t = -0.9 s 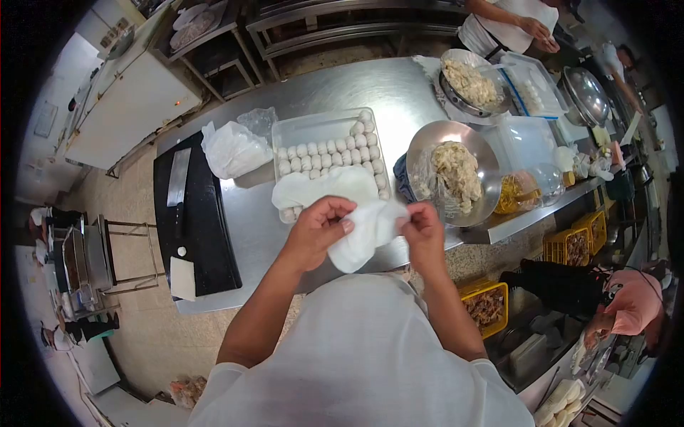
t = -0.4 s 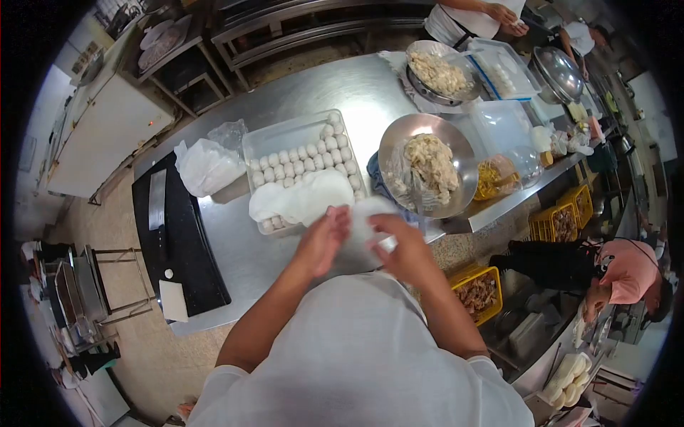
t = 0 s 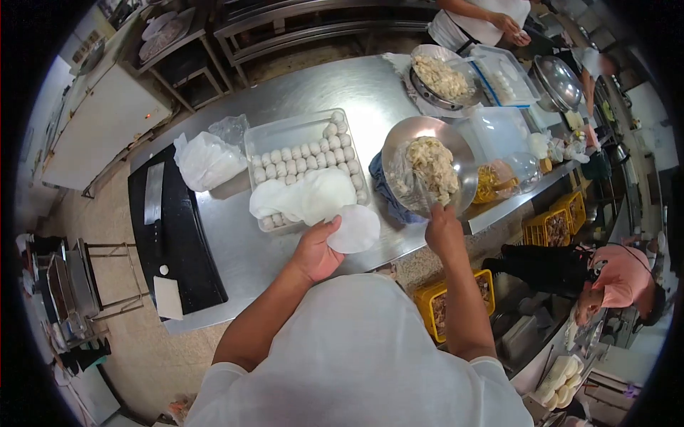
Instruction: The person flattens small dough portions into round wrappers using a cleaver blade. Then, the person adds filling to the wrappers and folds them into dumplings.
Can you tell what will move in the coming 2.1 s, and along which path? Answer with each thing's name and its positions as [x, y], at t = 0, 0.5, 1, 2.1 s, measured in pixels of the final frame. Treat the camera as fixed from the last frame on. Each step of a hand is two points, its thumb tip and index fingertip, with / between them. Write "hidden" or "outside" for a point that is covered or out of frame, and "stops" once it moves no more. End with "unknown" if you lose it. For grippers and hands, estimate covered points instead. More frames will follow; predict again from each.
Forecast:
round white dumpling wrapper: [354, 228] [350, 236] [362, 224] [380, 200]
flat metal filling spatula: [427, 199] [432, 187] [429, 187] [418, 212]
left hand: [331, 210]/[354, 208] [345, 225]/[352, 218] [358, 209]/[364, 208] [367, 175]/[383, 180]
right hand: [432, 218]/[433, 211] [440, 197]/[439, 196] [440, 198]/[435, 193] [440, 238]/[435, 225]

